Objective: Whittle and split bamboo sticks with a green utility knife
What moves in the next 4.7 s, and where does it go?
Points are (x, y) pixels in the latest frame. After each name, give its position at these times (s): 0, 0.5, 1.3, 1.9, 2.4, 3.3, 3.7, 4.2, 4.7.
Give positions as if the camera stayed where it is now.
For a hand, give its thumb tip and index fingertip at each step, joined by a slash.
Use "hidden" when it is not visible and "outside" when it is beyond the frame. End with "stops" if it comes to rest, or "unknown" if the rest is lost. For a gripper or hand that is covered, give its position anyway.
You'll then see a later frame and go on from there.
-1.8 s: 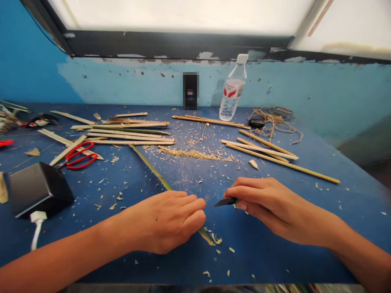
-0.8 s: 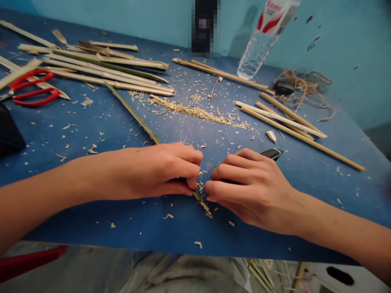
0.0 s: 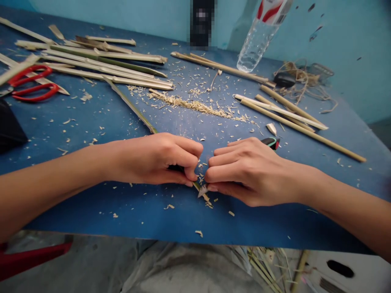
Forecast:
green and black utility knife: (244, 163) (239, 172) (245, 166) (246, 168) (238, 176) (234, 179) (242, 168) (242, 171) (241, 177)
green-backed pointed bamboo strip: (153, 132) (154, 133) (156, 130) (156, 130) (156, 129) (148, 137) (133, 138) (147, 137) (146, 137)
left hand: (191, 179)/(187, 188) (189, 178)/(184, 187) (192, 178)/(194, 186) (191, 179)/(191, 187) (192, 180)/(192, 187) (185, 186)/(195, 189) (187, 182)/(188, 193) (189, 187)/(187, 192) (187, 190)/(186, 192)
right hand: (208, 187)/(220, 191) (214, 196)/(229, 198) (208, 188)/(220, 190) (207, 188)/(219, 193) (213, 192)/(225, 196) (213, 194)/(217, 194) (209, 190)/(219, 189) (203, 196)/(214, 194) (205, 201)/(218, 205)

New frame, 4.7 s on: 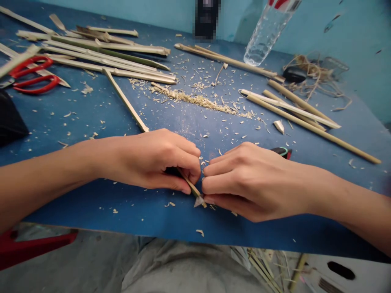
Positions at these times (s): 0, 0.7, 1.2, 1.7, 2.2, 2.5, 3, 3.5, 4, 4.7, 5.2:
green and black utility knife: (246, 175) (230, 182) (239, 186) (249, 178) (242, 173) (241, 173) (230, 186) (231, 190) (236, 190) (233, 185) (232, 177)
green-backed pointed bamboo strip: (147, 131) (146, 131) (142, 134) (140, 132) (145, 131) (142, 131) (145, 130) (144, 131) (143, 131) (137, 136) (136, 136)
left hand: (189, 187)/(188, 190) (187, 188)/(186, 191) (184, 190)/(181, 199) (186, 190)/(179, 199) (189, 195)/(177, 200) (187, 197)/(179, 201) (184, 198)/(179, 201) (185, 197)/(180, 201) (185, 198)/(181, 200) (181, 193)/(182, 200) (180, 196)/(181, 201)
right hand: (207, 199)/(220, 204) (210, 203)/(220, 206) (214, 204)/(224, 203) (205, 200)/(213, 201) (202, 199)/(208, 205) (204, 203)/(212, 208) (205, 201)/(204, 212) (209, 200)/(210, 216) (216, 216)/(237, 217) (237, 185)/(236, 191) (202, 200)/(207, 197)

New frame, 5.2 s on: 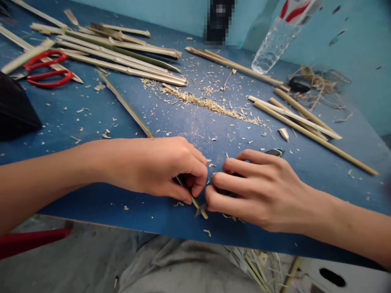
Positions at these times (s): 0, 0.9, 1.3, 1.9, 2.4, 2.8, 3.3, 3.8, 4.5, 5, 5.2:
green and black utility knife: (241, 181) (245, 179) (251, 185) (248, 180) (259, 188) (292, 154) (351, 146) (311, 156) hidden (248, 229) (246, 223)
green-backed pointed bamboo strip: (150, 136) (150, 135) (150, 136) (150, 136) (149, 135) (148, 134) (131, 83) hidden hidden (208, 247) (201, 231)
left hand: (189, 196)/(191, 201) (191, 196)/(193, 202) (190, 197)/(192, 200) (190, 196)/(192, 200) (191, 198)/(193, 201) (191, 202)/(192, 200) (216, 158)/(216, 166) unknown
right hand: (213, 201)/(215, 198) (211, 210)/(223, 213) (206, 211)/(226, 206) (200, 210)/(216, 204) (213, 227)/(241, 219) (281, 172)/(266, 178) (347, 146)/(328, 130) (296, 170)/(277, 154) unknown

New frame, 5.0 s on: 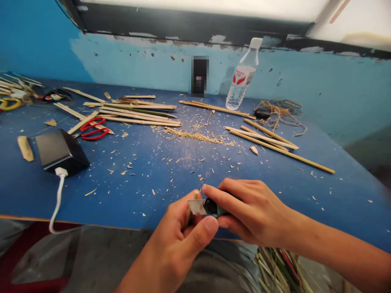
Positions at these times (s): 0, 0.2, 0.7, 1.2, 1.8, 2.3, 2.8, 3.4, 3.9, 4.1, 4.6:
green and black utility knife: (215, 208) (217, 207) (219, 204) (218, 198) (220, 198) (219, 198) (223, 194) (225, 194) (224, 200) stops
green-backed pointed bamboo strip: (193, 218) (192, 217) (195, 212) (195, 205) (199, 208) (197, 209) (197, 202) (195, 200) (205, 201) (203, 204) (199, 213)
left hand: (214, 217)/(212, 224) (212, 210)/(204, 226) (214, 198)/(210, 222) (214, 189)/(212, 218) (218, 195)/(211, 213) (213, 198)/(214, 217) (213, 190)/(202, 219) (205, 192)/(207, 215) (211, 203)/(215, 203) (213, 204)/(215, 210) (217, 201)/(217, 211)
right hand: (215, 227)/(201, 193) (217, 226)/(206, 199) (215, 216)/(211, 195) (212, 209)/(213, 180) (217, 213)/(208, 190) (219, 212)/(211, 195) (220, 203)/(219, 176) (224, 203)/(214, 180) (223, 210)/(217, 196) stops

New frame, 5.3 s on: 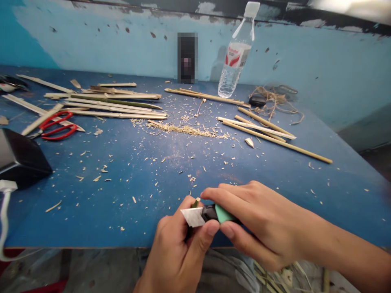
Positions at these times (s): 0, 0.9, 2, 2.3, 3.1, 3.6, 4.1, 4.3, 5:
green and black utility knife: (219, 214) (219, 211) (216, 219) (217, 214) (215, 221) (218, 218) (219, 218) (220, 217) (222, 221)
left hand: (214, 220)/(211, 233) (215, 208)/(212, 225) (212, 213)/(202, 245) (213, 209)/(197, 244) (210, 218)/(203, 245) (212, 210)/(198, 246) (206, 224)/(214, 221) (204, 222)/(212, 219) (211, 209)/(214, 235)
right hand: (219, 229)/(204, 211) (219, 227)/(206, 196) (214, 234)/(210, 202) (217, 230)/(211, 195) (215, 242)/(207, 211) (215, 234)/(208, 200) (217, 239)/(214, 218) (219, 235)/(213, 217) (223, 245)/(218, 200)

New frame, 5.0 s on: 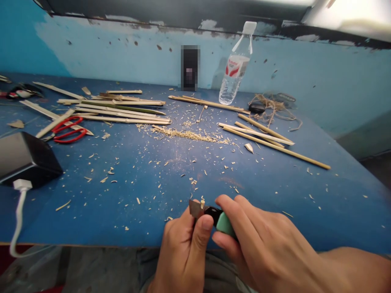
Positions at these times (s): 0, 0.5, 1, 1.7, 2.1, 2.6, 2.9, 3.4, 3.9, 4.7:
green and black utility knife: (221, 221) (227, 212) (221, 218) (224, 197) (229, 186) (224, 213) (220, 213) (219, 215) (224, 206) (221, 207)
green-backed pointed bamboo strip: (194, 225) (189, 211) (192, 231) (191, 221) (185, 208) (191, 222) (190, 227) (192, 223) (191, 218) (186, 236)
left hand: (210, 209)/(213, 235) (188, 211)/(195, 232) (212, 218)/(207, 239) (206, 205)/(200, 234) (196, 204)/(198, 216) (201, 215)/(206, 223) (206, 217)/(205, 221) (203, 213)/(210, 221) (205, 209)/(204, 231) (192, 211)/(202, 228)
right hand: (221, 242)/(217, 201) (228, 229)/(218, 206) (217, 234)/(214, 219) (222, 207)/(221, 190) (216, 197)/(216, 181) (215, 234)/(203, 199) (214, 232)/(206, 206) (211, 224)/(208, 191) (213, 217)/(217, 179) (215, 222)/(210, 196)

